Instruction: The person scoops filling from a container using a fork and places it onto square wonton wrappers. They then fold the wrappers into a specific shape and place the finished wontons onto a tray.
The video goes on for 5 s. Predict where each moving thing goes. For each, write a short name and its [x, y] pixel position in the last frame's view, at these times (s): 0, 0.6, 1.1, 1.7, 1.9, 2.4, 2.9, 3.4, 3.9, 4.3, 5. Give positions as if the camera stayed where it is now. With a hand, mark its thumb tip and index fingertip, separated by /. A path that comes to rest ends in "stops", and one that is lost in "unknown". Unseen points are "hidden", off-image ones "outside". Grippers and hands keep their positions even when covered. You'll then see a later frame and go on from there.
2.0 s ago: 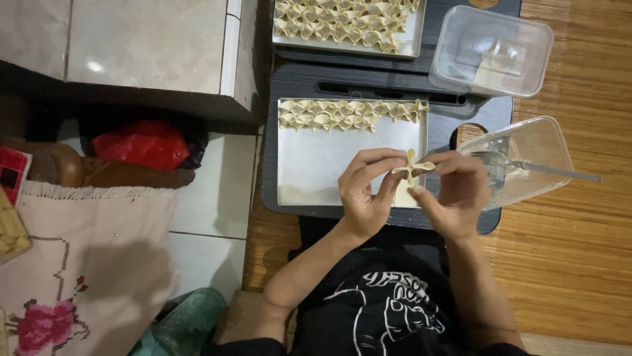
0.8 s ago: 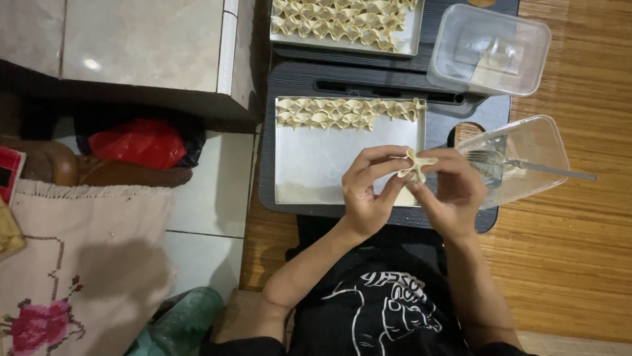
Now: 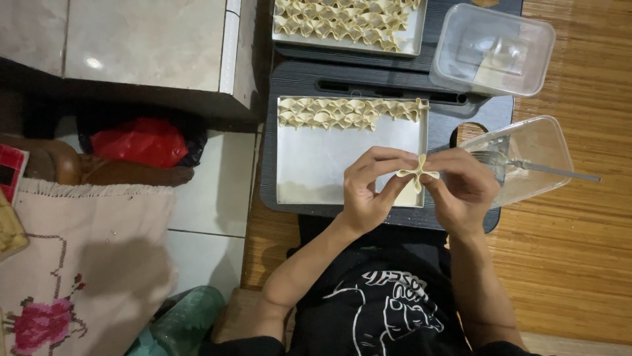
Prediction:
folded star-shaped wonton: [419, 172] [417, 169] [418, 171] [415, 169] [418, 168] [419, 162] [419, 166] [416, 162] [413, 166] [398, 169] [381, 124]
left hand: [416, 172]/[416, 163] [411, 172]/[407, 152] [414, 171]/[415, 162] [410, 169]/[411, 152] [413, 169]/[414, 159] [414, 168]/[413, 159] [417, 170]/[417, 158] [414, 165]/[414, 155] [411, 167]/[411, 157] [393, 172]/[394, 161] [372, 183]/[374, 174]
right hand: [418, 172]/[423, 166] [417, 169]/[423, 163] [420, 168]/[423, 160] [416, 169]/[422, 163] [417, 170]/[422, 162] [414, 169]/[424, 161] [419, 167]/[425, 158] [406, 176]/[426, 166] [413, 169]/[417, 161] [399, 172]/[402, 167] [391, 130]/[387, 122]

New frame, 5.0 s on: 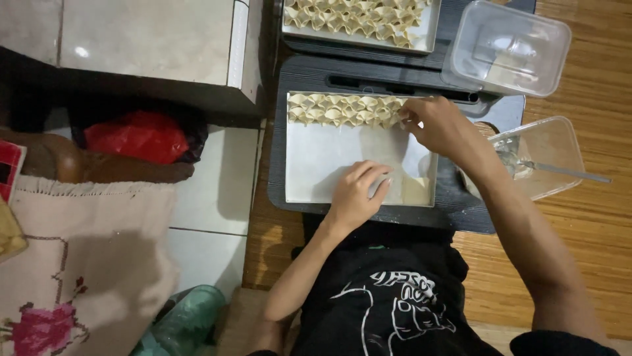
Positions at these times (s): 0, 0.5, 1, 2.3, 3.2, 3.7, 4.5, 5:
metal fork: [548, 169] [548, 169] [548, 169] [549, 163] [583, 165] [573, 164] [567, 161] [565, 161]
square wonton wrapper: [416, 190] [416, 190] [416, 190] [416, 190] [416, 190] [421, 190] [436, 171] [448, 151]
left hand: [389, 179]/[392, 171] [391, 180]/[396, 171] [415, 196]/[420, 179] [416, 190]/[424, 182] [421, 191]/[426, 182] [422, 188]/[431, 178] [441, 176]/[439, 140] [454, 157]/[458, 139]
right hand: [409, 125]/[404, 117] [412, 130]/[409, 111] [585, 164]/[606, 152] [560, 176]/[578, 166] [563, 163]/[559, 162] [547, 160]/[546, 160] [545, 157]/[538, 159] [541, 159]/[535, 161]

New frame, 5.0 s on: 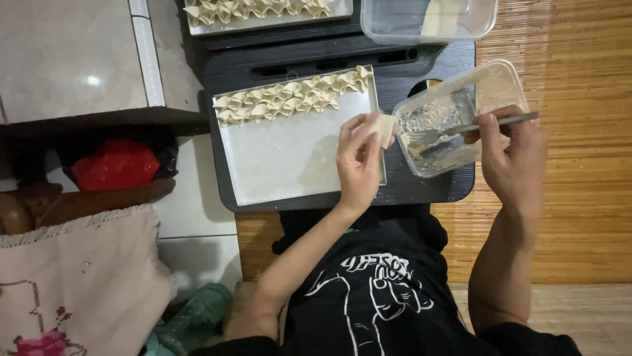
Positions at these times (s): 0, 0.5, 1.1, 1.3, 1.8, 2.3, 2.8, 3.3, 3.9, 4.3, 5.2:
metal fork: [476, 126] [483, 123] [481, 125] [477, 124] [490, 121] [495, 129] [444, 140] [443, 138] [455, 133] [478, 146] [506, 144]
square wonton wrapper: [382, 130] [383, 121] [387, 121] [387, 122] [388, 121] [379, 134] [384, 135] [386, 143] [384, 141] [374, 134] [357, 125]
left hand: [382, 137]/[380, 117] [397, 137]/[393, 110] [390, 137]/[393, 109] [392, 137]/[393, 108] [392, 135]/[393, 108] [378, 139]/[366, 104] [360, 141]/[375, 119] [363, 148]/[378, 125] [357, 146]/[372, 128] [353, 142]/[363, 117] [339, 136]/[345, 115]
right hand: [483, 118]/[478, 121] [491, 112]/[485, 117] [492, 114]/[487, 121] [488, 116]/[484, 119] [502, 109]/[498, 113] [528, 139]/[521, 122] [484, 138]/[481, 134] [480, 134]/[478, 131] [501, 124]/[498, 124] [526, 148]/[526, 147] [577, 157]/[577, 148]

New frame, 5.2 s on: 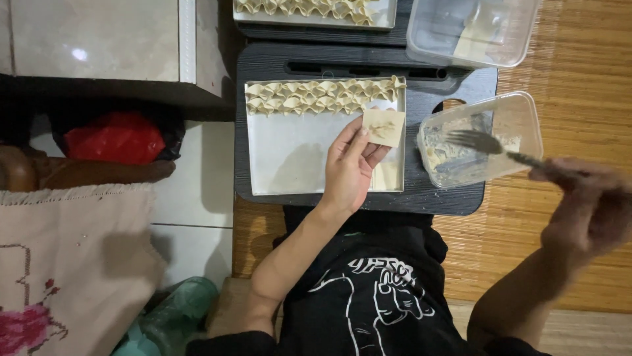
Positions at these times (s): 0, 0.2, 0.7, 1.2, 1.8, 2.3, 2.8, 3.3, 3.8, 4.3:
metal fork: [528, 160] [543, 151] [524, 140] [509, 139] [511, 145] [519, 144] [479, 151] [485, 151] [511, 162] [501, 157]
square wonton wrapper: [382, 128] [396, 134] [416, 143] [419, 143] [418, 142] [415, 140] [410, 137] [403, 137] [380, 130] [377, 141]
left hand: [365, 135]/[374, 116] [378, 139]/[388, 121] [405, 150]/[412, 126] [410, 150]/[417, 124] [410, 151]/[416, 124] [402, 148]/[411, 121] [395, 147]/[404, 116] [388, 146]/[398, 118] [374, 159]/[371, 106] [377, 166]/[367, 113]
right hand: [586, 180]/[588, 172] [573, 156]/[566, 154] [534, 137]/[543, 138] [516, 136]/[525, 128] [531, 134]/[536, 128] [551, 155]/[557, 147] [520, 168]/[519, 164] [531, 163]/[534, 159] [528, 171]/[537, 167] [561, 171]/[586, 162]

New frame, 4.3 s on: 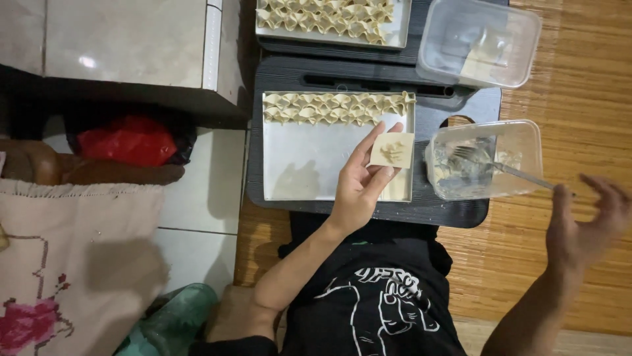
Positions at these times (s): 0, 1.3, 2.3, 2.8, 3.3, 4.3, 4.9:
left hand: [391, 174]/[384, 124] [393, 170]/[391, 146] [398, 162]/[392, 138] [398, 160]/[394, 139] [390, 156]/[386, 133] [376, 150]/[378, 142] [368, 146]/[368, 135]
right hand: [558, 187]/[582, 179] [403, 166]/[412, 162] [406, 158]/[414, 156] [405, 156]/[414, 153] [409, 153]/[416, 151] [408, 155]/[412, 149] [398, 145]/[412, 131]

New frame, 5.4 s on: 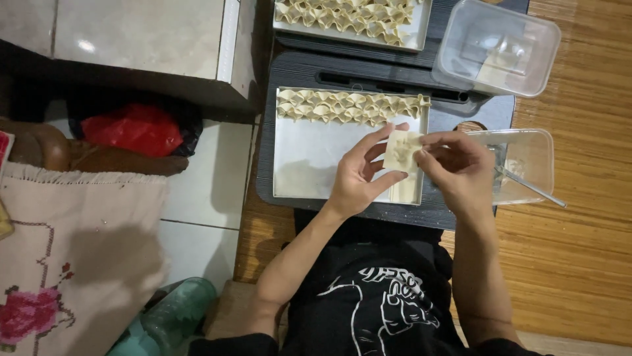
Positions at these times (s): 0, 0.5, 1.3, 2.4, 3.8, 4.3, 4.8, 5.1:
square wonton wrapper: [404, 151] [403, 155] [405, 154] [405, 156] [412, 162] [415, 165] [415, 154] [418, 153]
left hand: [410, 177]/[395, 125] [409, 173]/[396, 130] [404, 163]/[389, 122] [409, 163]/[398, 125] [413, 165]/[400, 131] [413, 166]/[405, 132] [412, 161]/[402, 125] [413, 159]/[402, 118]
right hand: [414, 155]/[424, 141] [432, 157]/[423, 150] [411, 160]/[418, 156] [411, 160]/[417, 156] [412, 170]/[419, 163] [415, 172]/[423, 163] [418, 160]/[425, 156] [420, 159]/[430, 154]

